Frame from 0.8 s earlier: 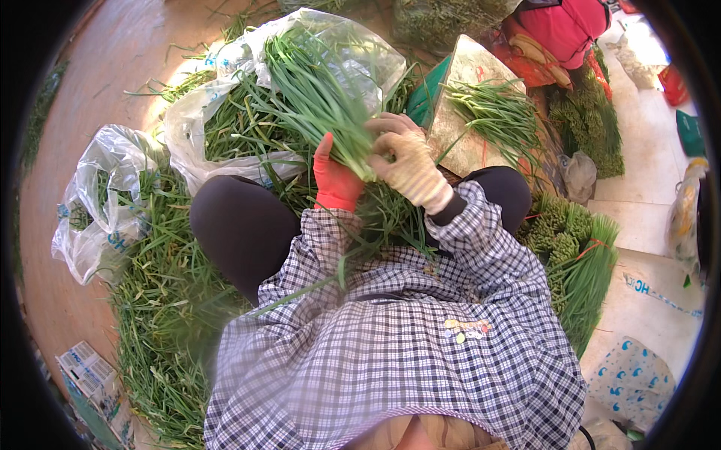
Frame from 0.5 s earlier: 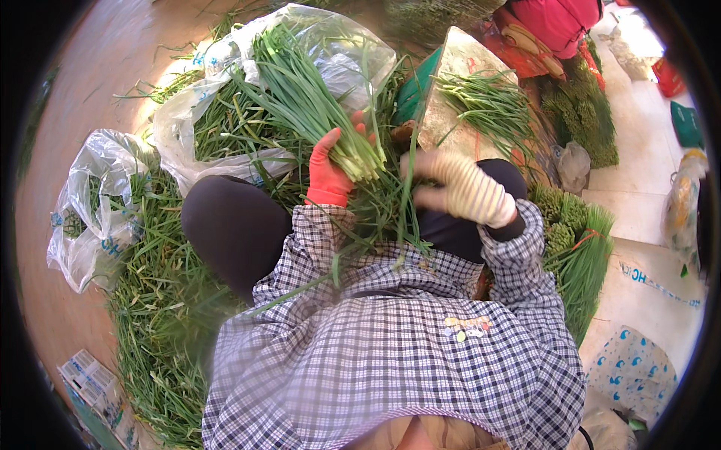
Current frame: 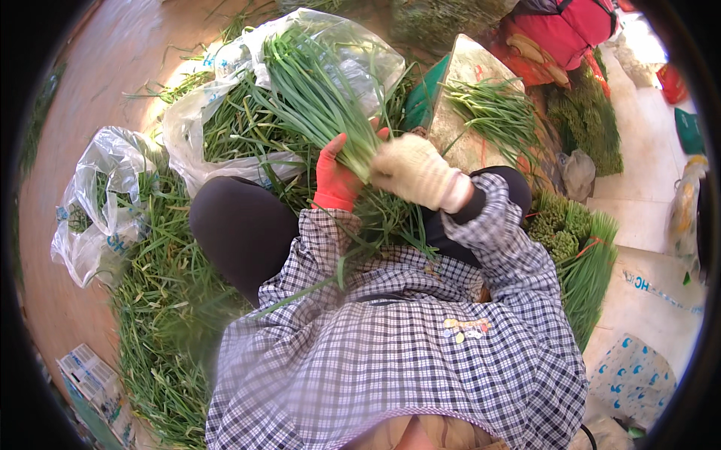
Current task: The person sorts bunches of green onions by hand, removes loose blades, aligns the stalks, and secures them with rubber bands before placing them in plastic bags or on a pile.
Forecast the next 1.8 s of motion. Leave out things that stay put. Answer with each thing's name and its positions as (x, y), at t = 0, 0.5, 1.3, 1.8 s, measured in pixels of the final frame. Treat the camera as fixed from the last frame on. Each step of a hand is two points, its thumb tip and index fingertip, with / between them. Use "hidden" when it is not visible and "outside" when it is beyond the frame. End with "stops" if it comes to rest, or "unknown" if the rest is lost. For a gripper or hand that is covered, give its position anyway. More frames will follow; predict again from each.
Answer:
bunch of green onions: (323, 105) (321, 108) (452, 73) (360, 158)
left hand: (342, 133)/(367, 117) (342, 131)/(355, 114) (255, 119)/(284, 74) (269, 91)/(273, 90)
right hand: (381, 188)/(383, 180) (404, 147)/(377, 101) (405, 73)/(398, 42) (396, 117)/(384, 77)

